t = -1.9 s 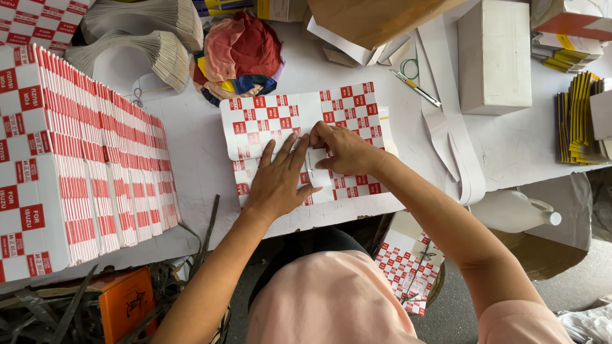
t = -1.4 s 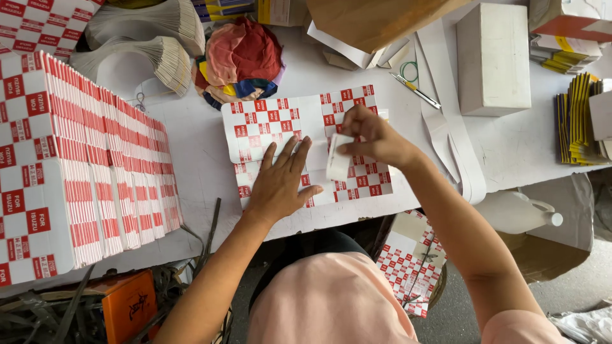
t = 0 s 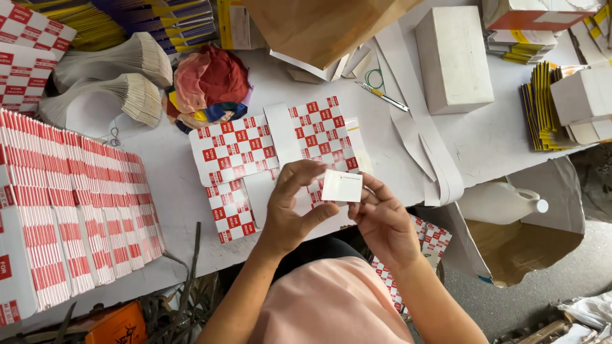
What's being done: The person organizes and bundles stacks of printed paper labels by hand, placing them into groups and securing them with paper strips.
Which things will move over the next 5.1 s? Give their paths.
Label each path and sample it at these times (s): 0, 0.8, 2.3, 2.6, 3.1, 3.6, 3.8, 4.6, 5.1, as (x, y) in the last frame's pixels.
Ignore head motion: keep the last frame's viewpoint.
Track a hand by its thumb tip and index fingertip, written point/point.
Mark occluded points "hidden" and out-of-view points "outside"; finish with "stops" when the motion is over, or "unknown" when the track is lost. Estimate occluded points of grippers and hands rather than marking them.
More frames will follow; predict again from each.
small white piece of tape: (341, 186) (346, 180) (248, 159) (249, 163) (237, 154) (220, 171) (219, 175) (223, 179) (231, 180)
slim metal utility knife with yellow end: (384, 97) (384, 97) (384, 97) (373, 101) (339, 162) (264, 211) (256, 215) (258, 217) (262, 216)
left hand: (337, 211)/(326, 170) (333, 190)/(331, 174) (241, 163)/(244, 159) (239, 166)/(243, 162) (227, 159)/(232, 155) (209, 175)/(217, 167) (209, 179)/(214, 171) (212, 183)/(217, 176) (221, 183)/(225, 175)
right hand: (372, 206)/(358, 177) (361, 194)/(362, 160) (363, 136)/(365, 127) (380, 103)/(382, 99) (353, 173)/(346, 164) (297, 218)/(287, 197) (291, 221)/(280, 200) (291, 220)/(280, 199) (297, 219)/(286, 199)

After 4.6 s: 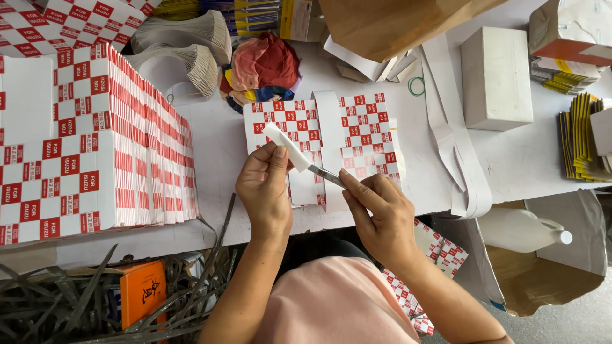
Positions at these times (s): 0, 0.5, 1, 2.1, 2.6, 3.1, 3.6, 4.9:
small white piece of tape: (287, 147) (293, 150) (298, 153) (317, 161) (287, 169) (323, 195) (307, 187) (297, 168)
slim metal utility knife with yellow end: (331, 178) (335, 178) (337, 174) (351, 152) (410, 133) (417, 144) stops
left hand: (278, 149)/(282, 144) (287, 150)/(289, 145) (292, 153)/(295, 148) (323, 172)/(326, 168) (288, 168)/(315, 163) (332, 189)/(323, 154) (324, 189)/(306, 145) (314, 175)/(299, 141)
right hand: (347, 193)/(343, 171) (353, 193)/(349, 171) (355, 190)/(349, 169) (369, 165)/(366, 142) (417, 133)/(426, 122) (382, 203)/(382, 206) (424, 212)/(420, 227) (403, 222)/(398, 227)

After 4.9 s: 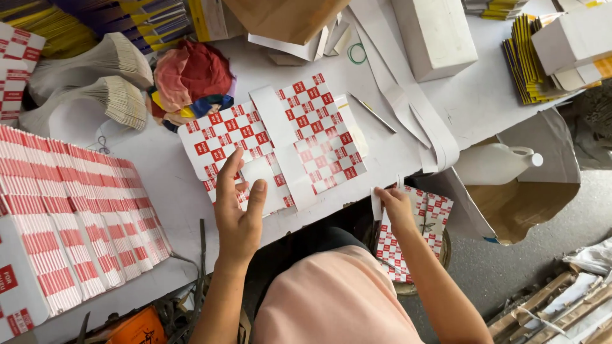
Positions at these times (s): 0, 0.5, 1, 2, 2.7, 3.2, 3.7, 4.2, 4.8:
small white piece of tape: (256, 173) hidden hidden hidden hidden hidden (372, 202) (297, 158) (291, 158)
white paper bundling strip: (283, 148) (287, 150) (283, 150) (287, 142) (284, 141) (285, 146) (278, 137) (277, 134) (279, 132)
left hand: (261, 183)/(238, 151) (298, 172)/(277, 104) (294, 158)/(271, 111) (301, 166)/(272, 121) (305, 175)/(276, 128) (303, 174)/(278, 132) (300, 174)/(282, 144) (300, 170)/(274, 138) (301, 172)/(287, 149)
right hand: (379, 192)/(376, 197) (341, 184)/(354, 162) (290, 169)/(310, 123) (299, 181)/(309, 123) (271, 120)/(282, 90) (240, 110)/(264, 79) (415, 176)/(415, 184) (319, 166)/(318, 175) (317, 178)/(310, 208)

